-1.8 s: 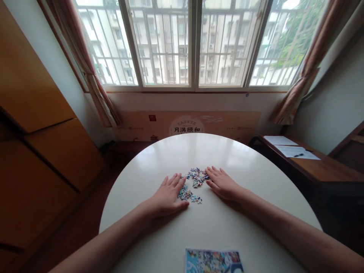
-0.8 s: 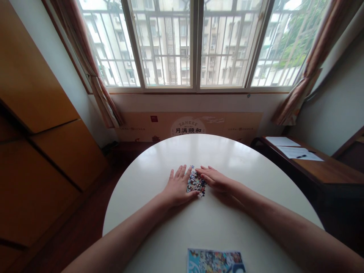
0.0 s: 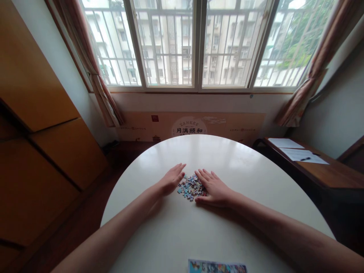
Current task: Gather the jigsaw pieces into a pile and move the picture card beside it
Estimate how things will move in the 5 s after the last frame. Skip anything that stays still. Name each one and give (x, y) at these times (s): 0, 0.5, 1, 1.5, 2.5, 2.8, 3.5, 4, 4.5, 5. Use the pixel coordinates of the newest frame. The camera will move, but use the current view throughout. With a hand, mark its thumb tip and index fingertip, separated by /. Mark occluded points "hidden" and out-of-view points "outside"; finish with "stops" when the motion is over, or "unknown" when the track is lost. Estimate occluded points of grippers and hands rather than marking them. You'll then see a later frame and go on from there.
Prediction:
pile of small jigsaw pieces: (191, 188) (184, 190) (183, 185) (184, 187) (184, 186) (186, 186) (183, 186) stops
left hand: (184, 173)/(184, 165) (174, 195)/(173, 176) (177, 185)/(177, 173) (179, 184)/(181, 173) (176, 191)/(178, 176) (176, 190)/(179, 178) (181, 181)/(183, 172) (176, 188)/(174, 169) (184, 194)/(181, 173) (174, 192)/(175, 172)
right hand: (195, 202)/(195, 172) (185, 204)/(182, 175) unknown

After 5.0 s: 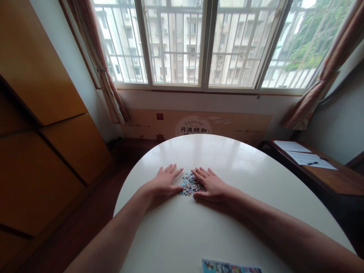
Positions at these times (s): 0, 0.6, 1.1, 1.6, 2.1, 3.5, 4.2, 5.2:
pile of small jigsaw pieces: (191, 184) (191, 183) (190, 183) (190, 183) (190, 182) (190, 185) hidden (159, 167)
left hand: (184, 190)/(183, 170) (185, 198)/(186, 170) (180, 190)/(180, 168) (184, 191)/(184, 170) (180, 180)/(180, 167) (185, 184)/(187, 173) (147, 153)/(151, 151) (138, 154)/(144, 151)

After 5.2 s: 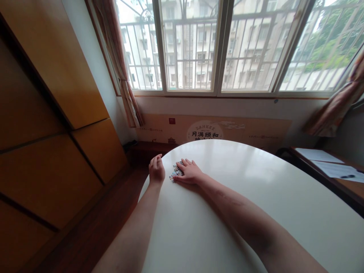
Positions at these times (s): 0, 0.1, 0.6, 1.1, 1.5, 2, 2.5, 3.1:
pile of small jigsaw pieces: (176, 171) (174, 171) (181, 169) (184, 168) stops
blue cartoon picture card: outside outside outside outside outside outside outside (169, 194)
left hand: (157, 158)/(162, 155) (161, 159)/(165, 157) (179, 177)/(170, 166) (179, 168)/(174, 159) (259, 245)/(263, 229) outside outside (169, 208)/(172, 217)
right hand: (173, 178)/(176, 163) (171, 175)/(174, 161) (189, 164)/(190, 158) (200, 160)/(198, 155) (274, 175)/(263, 176) (272, 187)/(266, 187) (278, 188)/(267, 187) (272, 190)/(263, 189)

